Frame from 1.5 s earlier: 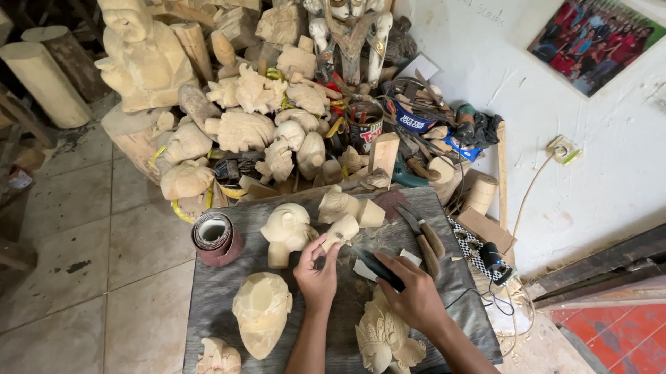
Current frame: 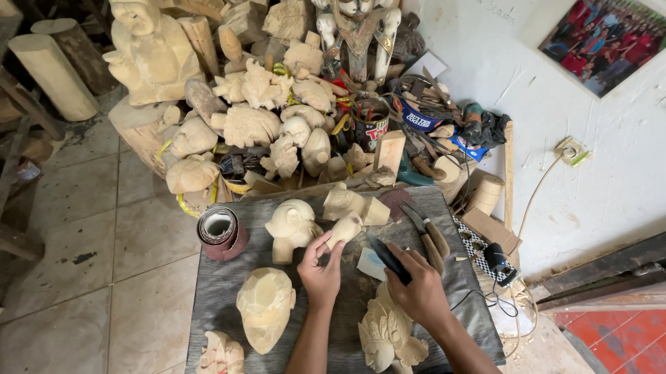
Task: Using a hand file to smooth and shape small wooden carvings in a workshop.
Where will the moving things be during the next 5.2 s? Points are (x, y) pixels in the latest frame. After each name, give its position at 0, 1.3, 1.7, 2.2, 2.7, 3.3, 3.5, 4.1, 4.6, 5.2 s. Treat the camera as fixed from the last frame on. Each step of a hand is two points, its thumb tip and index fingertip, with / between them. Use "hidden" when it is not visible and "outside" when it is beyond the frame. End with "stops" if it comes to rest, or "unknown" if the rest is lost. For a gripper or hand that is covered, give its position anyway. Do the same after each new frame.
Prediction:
right hand: (387, 272)/(389, 242) (387, 275)/(385, 245) (384, 275)/(384, 246) (382, 276)/(383, 245) (388, 274)/(388, 245) (391, 273)/(392, 246) (387, 278)/(381, 255) (391, 277)/(389, 248) stops

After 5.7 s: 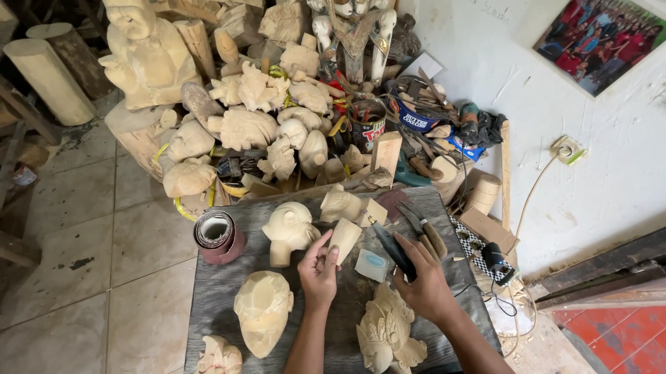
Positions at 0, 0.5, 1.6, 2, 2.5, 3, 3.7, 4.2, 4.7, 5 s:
small tapered wooden block: (343, 240) (347, 240) (347, 241) (348, 241) (356, 263) (354, 268) hidden hidden hidden hidden
black pen-shaped rotary tool: (394, 251) (397, 247) (398, 246) (399, 246) (401, 266) (393, 270) (424, 296) stops
large faceted wooden head carving: (263, 313) (263, 313) (263, 313) (263, 313) (263, 313) (263, 313) (263, 313) (258, 312) (257, 313) (272, 296)
left hand: (336, 250)/(330, 232) (340, 250)/(335, 233) (341, 250)/(337, 234) (343, 250)/(339, 235) (348, 257)/(354, 252) (346, 259)/(349, 254) (360, 264)/(359, 257) (363, 261)/(363, 260) (362, 262)/(360, 258) (357, 259)/(354, 251)
right hand: (397, 271)/(397, 233) (398, 271)/(398, 235) (398, 278)/(403, 227) (398, 281)/(402, 228) (401, 279)/(396, 250) (398, 284)/(397, 251) (373, 288)/(362, 257) (259, 351)/(259, 271) (259, 373)/(250, 278) (271, 351)/(275, 259)

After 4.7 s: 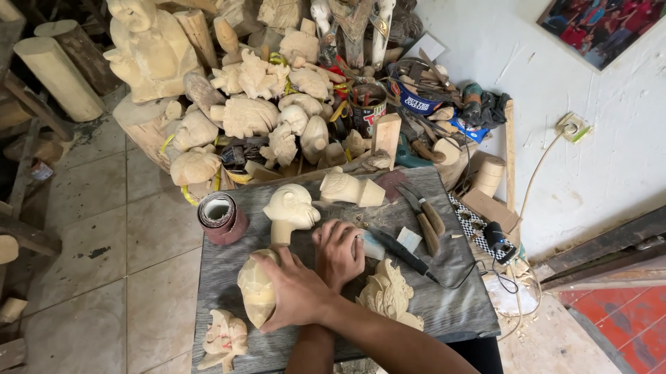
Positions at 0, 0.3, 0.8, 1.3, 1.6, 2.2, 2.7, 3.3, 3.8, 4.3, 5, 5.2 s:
black pen-shaped rotary tool: (400, 251) (400, 251) (400, 251) (400, 251) (400, 251) (386, 240) (387, 247) (364, 240) (360, 243) (359, 247) (371, 239) (370, 234)
large faceted wooden head carving: (260, 287) (273, 269) (352, 226) (326, 234) (328, 236) (333, 236) stops
left hand: (360, 240)/(359, 236) (356, 236)/(353, 229) (348, 253)/(315, 227) (343, 254)/(293, 224) (344, 256)/(298, 225) (346, 257)/(302, 226) (350, 257)/(309, 226) (346, 252)/(302, 223) (346, 252)/(301, 222) (345, 252)/(301, 223) stops
right hand: (262, 338)/(252, 253) (271, 318)/(272, 233) (334, 268)/(374, 190) (365, 236)/(366, 199) (362, 243)/(354, 227) (384, 243)/(387, 223) (392, 254)/(394, 238) (382, 258)/(374, 219) (382, 262)/(372, 218) (390, 259)/(376, 212) (382, 244)/(380, 220) (385, 236)/(383, 215)

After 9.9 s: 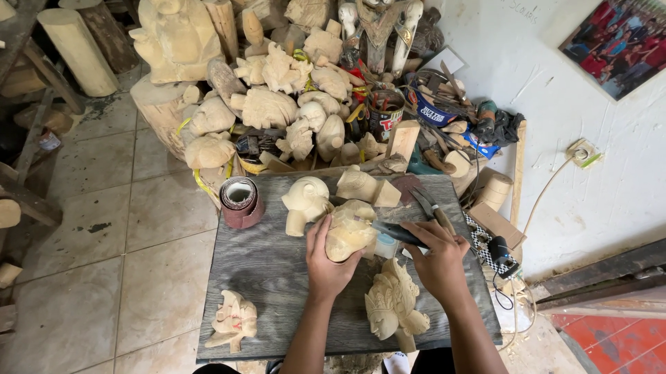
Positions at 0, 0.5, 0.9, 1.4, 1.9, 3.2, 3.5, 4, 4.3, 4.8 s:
black pen-shaped rotary tool: (401, 234) (394, 237) (399, 233) (395, 237) (396, 239) (396, 240) (394, 243) stops
right hand: (404, 244)/(404, 224) (400, 247)/(398, 225) (404, 246)/(403, 225) (401, 247)/(399, 228) (404, 250)/(402, 229) (405, 255)/(401, 233) (404, 257)/(400, 236) stops

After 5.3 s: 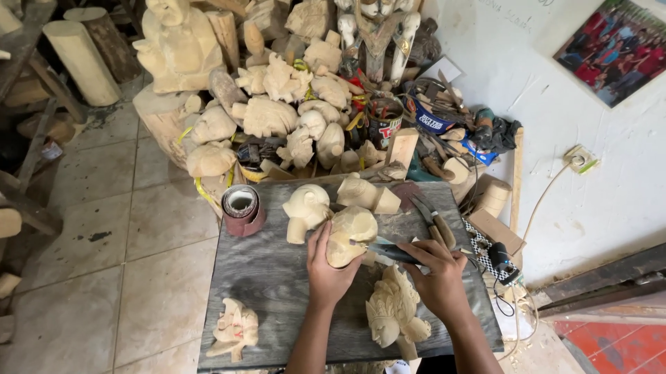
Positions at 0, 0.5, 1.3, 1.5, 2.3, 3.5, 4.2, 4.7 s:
black pen-shaped rotary tool: (395, 252) (396, 253) (394, 258) (388, 262) (390, 261) (387, 268) stops
right hand: (402, 269)/(401, 244) (402, 267)/(401, 244) (398, 271)/(399, 249) (393, 275)/(394, 252) (390, 276)/(394, 252) (390, 283)/(391, 256) stops

